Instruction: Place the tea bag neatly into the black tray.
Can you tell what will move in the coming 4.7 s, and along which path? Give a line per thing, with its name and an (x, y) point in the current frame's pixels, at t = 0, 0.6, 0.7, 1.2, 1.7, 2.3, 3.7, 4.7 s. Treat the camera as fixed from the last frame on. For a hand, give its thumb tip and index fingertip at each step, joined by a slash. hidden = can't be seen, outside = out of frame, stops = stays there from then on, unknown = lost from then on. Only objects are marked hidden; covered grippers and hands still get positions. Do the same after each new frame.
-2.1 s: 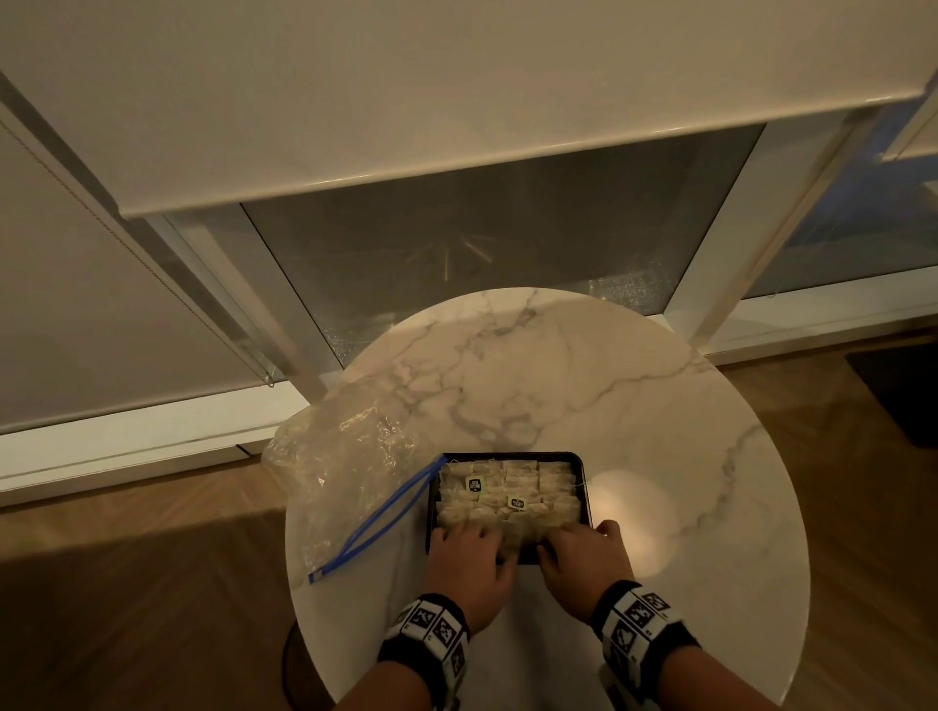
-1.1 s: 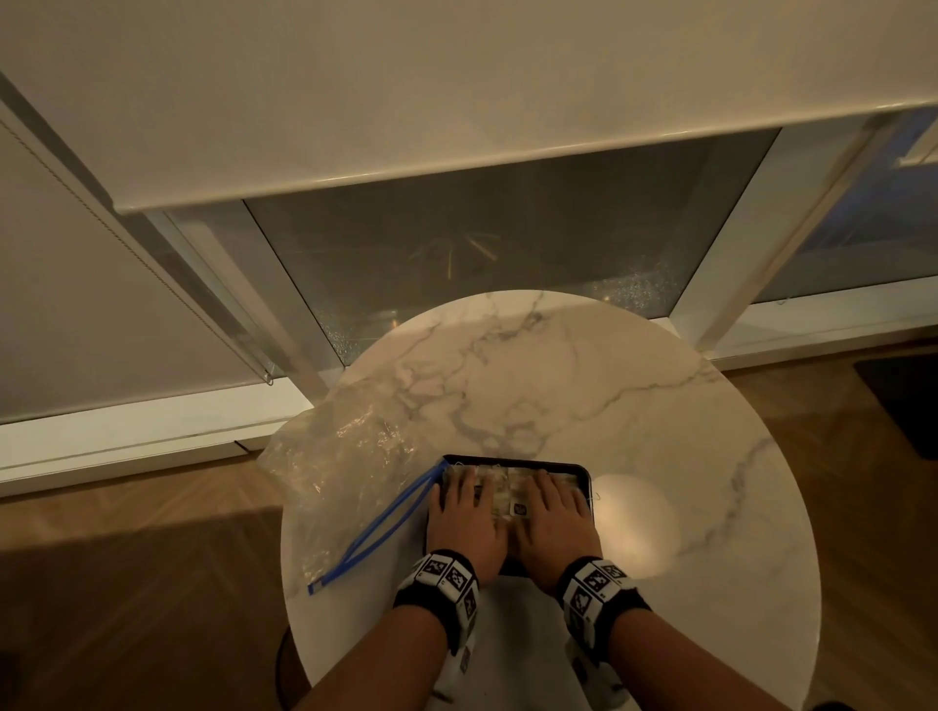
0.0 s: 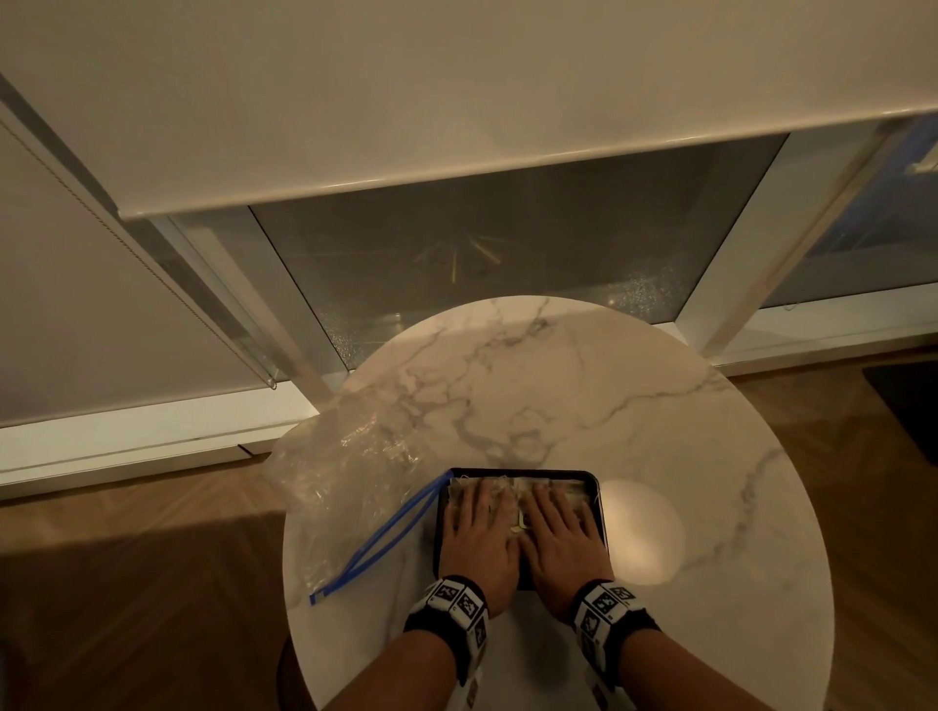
left hand: (515, 546)/(507, 509) (479, 582)/(445, 502) (472, 578)/(446, 501) (467, 576)/(446, 502) (463, 574)/(442, 503) (480, 574)/(441, 506) (518, 579)/(507, 573) (472, 538)/(441, 492)
right hand: (521, 532)/(529, 492) (456, 564)/(465, 577) (450, 567)/(462, 578) (445, 565)/(461, 596) (443, 570)/(451, 594) (477, 570)/(493, 598) (533, 569)/(544, 582) (470, 548)/(466, 510)

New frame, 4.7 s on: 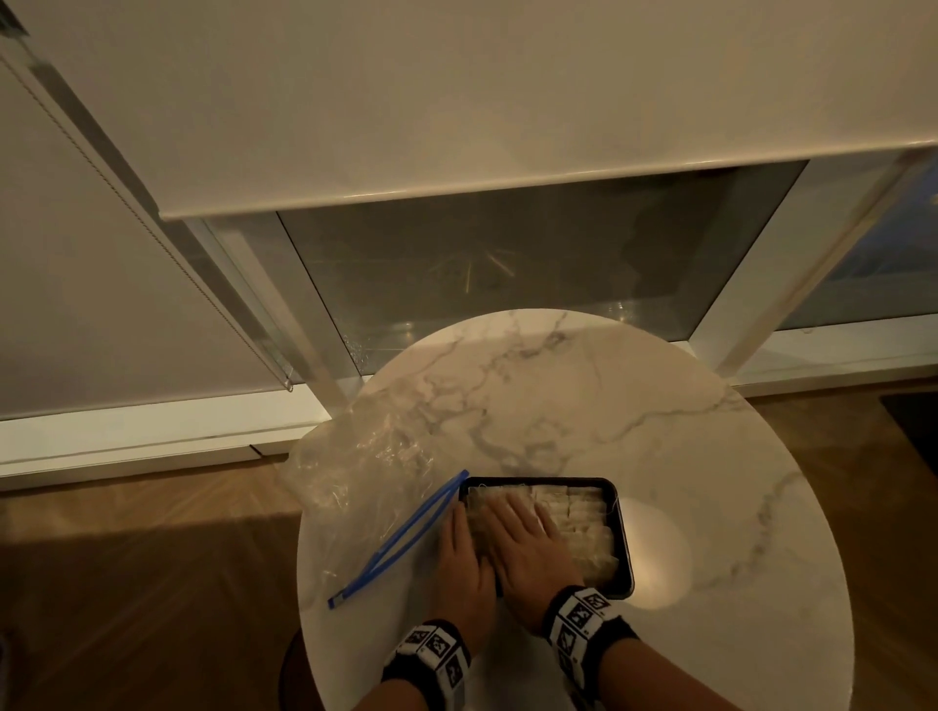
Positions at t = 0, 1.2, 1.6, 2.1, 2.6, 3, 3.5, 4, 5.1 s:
black tray of tea bags: (544, 535) (552, 535) (594, 531) (615, 530) (615, 530) (616, 530) (621, 532) (617, 531) (615, 536)
left hand: (489, 546)/(459, 499) (469, 575)/(469, 566) (517, 574)/(517, 567) (538, 562)/(526, 540) (613, 586)/(593, 583) (613, 583)/(594, 586) (611, 566)/(601, 552) (593, 554)/(581, 501) (604, 552)/(601, 510)
right hand: (487, 556)/(483, 519) (658, 578)/(649, 569) (678, 580)/(678, 574) (697, 576)/(703, 570) (652, 579)/(646, 582) (651, 582)/(648, 593) (627, 578)/(620, 569) (602, 565)/(596, 491) (610, 552)/(607, 507)

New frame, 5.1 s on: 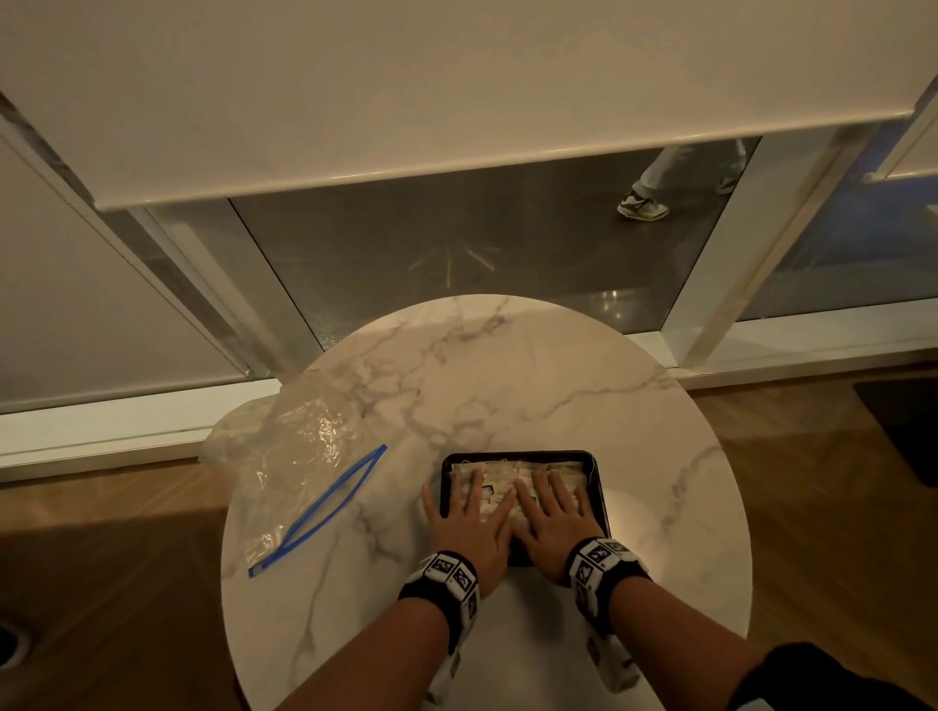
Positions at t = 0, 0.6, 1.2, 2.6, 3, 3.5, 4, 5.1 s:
left hand: (510, 521)/(512, 481) (524, 534)/(522, 498) (454, 519)/(434, 476) (455, 525)/(435, 475) (455, 526)/(435, 474) (461, 525)/(438, 474) (457, 530)/(442, 473) (464, 528)/(444, 474)
right hand: (516, 520)/(521, 479) (527, 507)/(556, 471) (451, 516)/(457, 472) (583, 537)/(581, 532) (574, 530)/(570, 520) (524, 537)/(525, 536) (467, 545)/(461, 530) (518, 520)/(533, 471)

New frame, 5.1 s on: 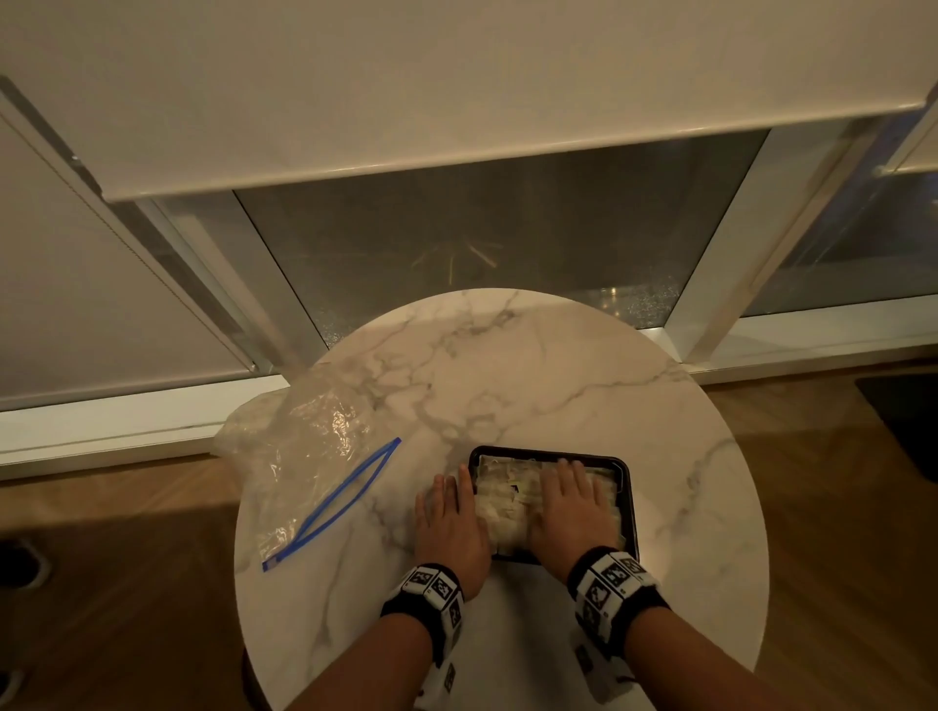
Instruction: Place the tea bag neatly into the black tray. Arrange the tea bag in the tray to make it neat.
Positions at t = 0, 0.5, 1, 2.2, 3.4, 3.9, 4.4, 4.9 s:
clear plastic bag with blue zipper: (305, 460) (305, 460) (305, 460) (313, 456) (328, 527) (372, 468) (346, 431) (323, 420)
left hand: (480, 520)/(459, 466) (488, 507)/(462, 464) (401, 518)/(407, 529) (295, 589)/(292, 532) (112, 481)/(97, 411) (237, 527)/(212, 500) (131, 491)/(176, 470) (131, 462)/(145, 461)
right hand: (535, 511)/(549, 463) (562, 508)/(592, 473) (508, 543)/(505, 522) (374, 600)/(383, 582) (415, 509)/(432, 520) (422, 520)/(436, 491) (355, 575)/(392, 483) (357, 543)/(421, 450)

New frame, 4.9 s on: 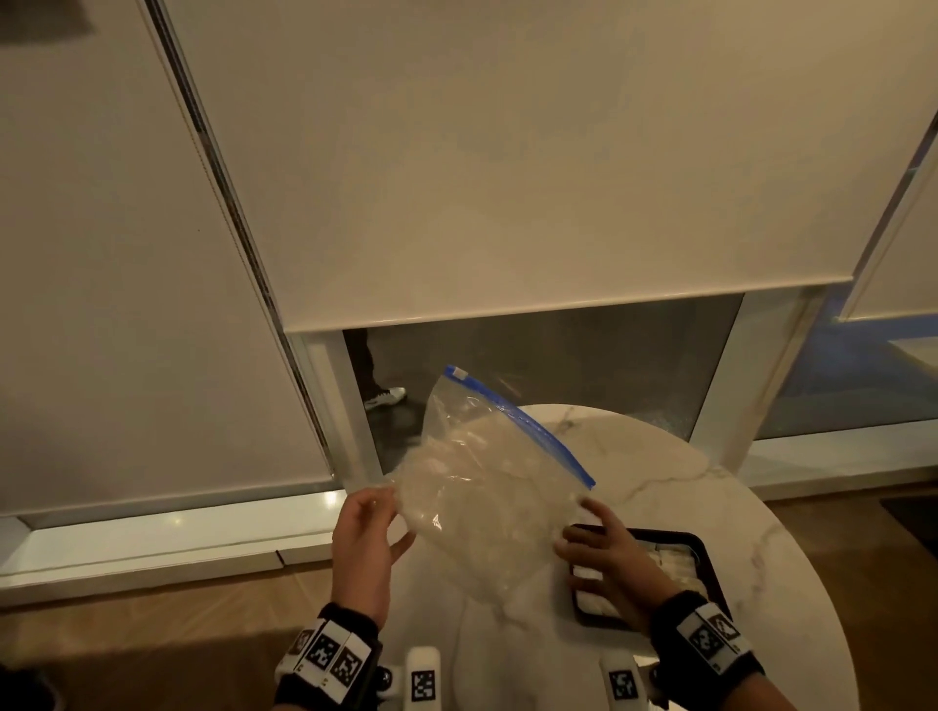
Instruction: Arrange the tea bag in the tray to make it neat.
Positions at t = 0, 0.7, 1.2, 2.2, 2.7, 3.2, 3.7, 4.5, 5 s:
clear plastic bag with blue zipper: (484, 484) (494, 547) (484, 547) (516, 526) (512, 540) (469, 451) (491, 469) (511, 454) (532, 496)
left hand: (390, 495)/(394, 497) (421, 499)/(435, 507) (381, 482)/(399, 489) (437, 515)/(427, 520) (435, 553)/(423, 513) (406, 516)/(401, 491) (418, 504)/(419, 488) (449, 483)/(453, 476) (489, 542)/(473, 480)
right hand: (551, 551)/(570, 498) (531, 514)/(526, 507) (560, 538)/(552, 512) (594, 515)/(586, 502) (589, 557)/(576, 505) (599, 477)/(582, 484) (597, 470)/(583, 481) (542, 500)/(547, 470) (604, 505)/(589, 488)

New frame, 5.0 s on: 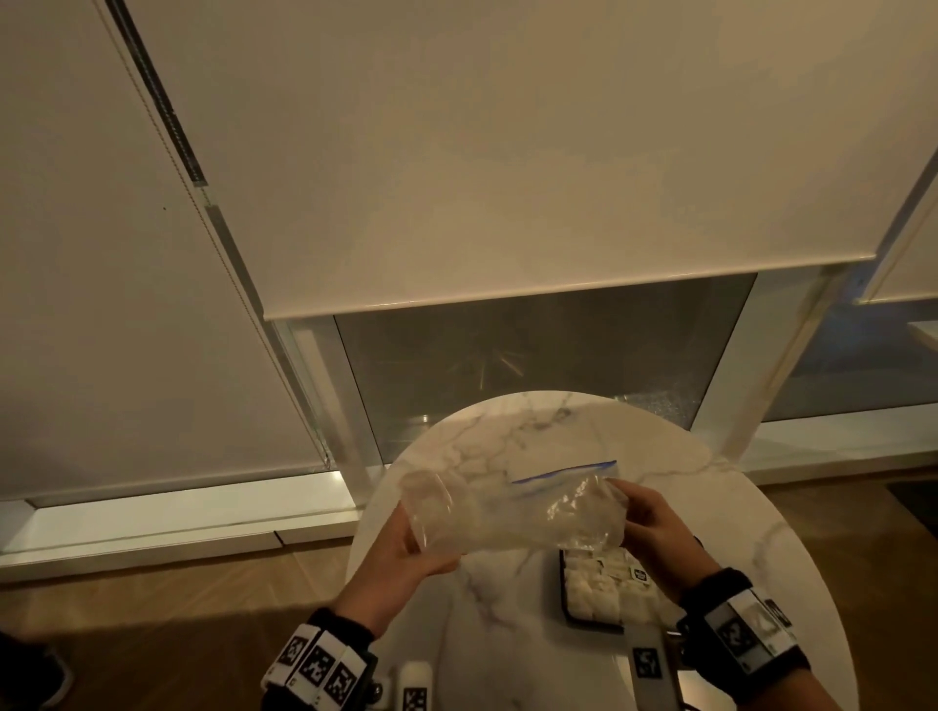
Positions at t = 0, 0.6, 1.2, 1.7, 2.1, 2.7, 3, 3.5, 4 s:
clear plastic bag with blue zipper: (513, 509) (534, 479) (581, 480) (571, 611) (583, 611) (602, 629) (590, 646) (563, 657) (546, 622)
left hand: (465, 558)/(450, 489) (453, 512)/(446, 541) (526, 561)/(493, 521) (554, 615)/(529, 562) (566, 653)/(541, 566) (537, 673)/(557, 626) (534, 611)/(562, 626) (493, 657)/(522, 634) (499, 624)/(501, 601)
right hand: (591, 521)/(576, 500) (622, 494)/(613, 509) (600, 498)/(597, 465) (588, 571)/(569, 541) (619, 620)/(605, 542) (636, 612)/(631, 604) (603, 608)/(589, 585) (607, 600)/(570, 565) (575, 617)/(573, 609)

